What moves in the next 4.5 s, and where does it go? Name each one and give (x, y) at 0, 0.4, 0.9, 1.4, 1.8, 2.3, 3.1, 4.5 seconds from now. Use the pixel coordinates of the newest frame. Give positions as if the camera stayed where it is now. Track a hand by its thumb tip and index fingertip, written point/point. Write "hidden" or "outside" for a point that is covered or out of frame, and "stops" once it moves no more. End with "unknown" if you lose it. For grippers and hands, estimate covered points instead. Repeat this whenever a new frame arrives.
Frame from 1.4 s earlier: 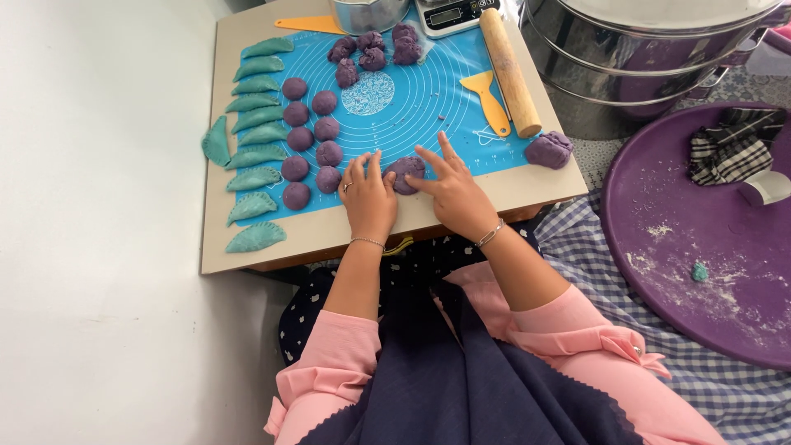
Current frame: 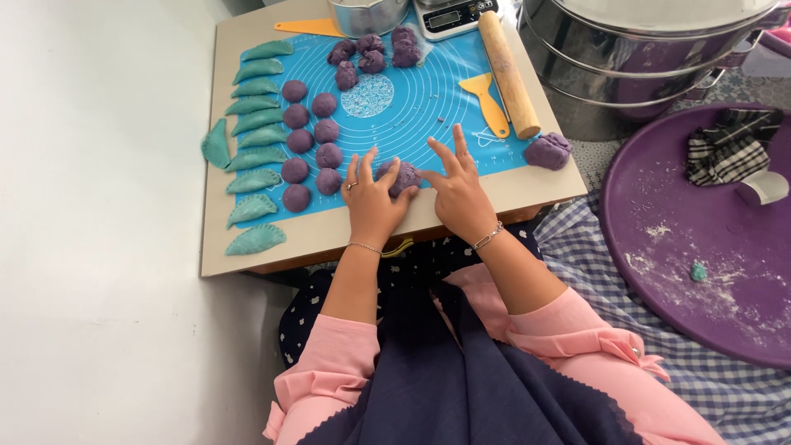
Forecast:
piece of purple dough: (399, 177) (400, 173) (401, 171) (407, 167) (409, 169) (408, 170) (405, 172) (419, 167)
left hand: (417, 191)/(398, 163) (400, 185)/(405, 166) (399, 181)/(381, 169) (404, 182)/(391, 162) (395, 179)/(394, 157) (389, 175)/(375, 165) (388, 175)/(384, 165) (433, 183)/(410, 147)
right hand: (444, 181)/(419, 175) (431, 185)/(404, 186) (441, 187)/(405, 174) (433, 187)/(407, 185) (433, 186)/(408, 183) (437, 189)/(406, 171) (444, 188)/(414, 168) (441, 185)/(424, 155)

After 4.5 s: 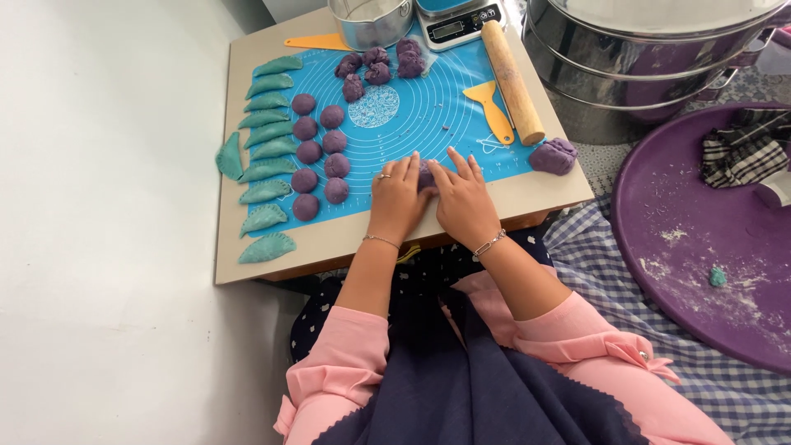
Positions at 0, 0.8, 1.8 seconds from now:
left hand: (439, 191)/(416, 155) (416, 191)/(414, 169) (419, 180)/(410, 161)

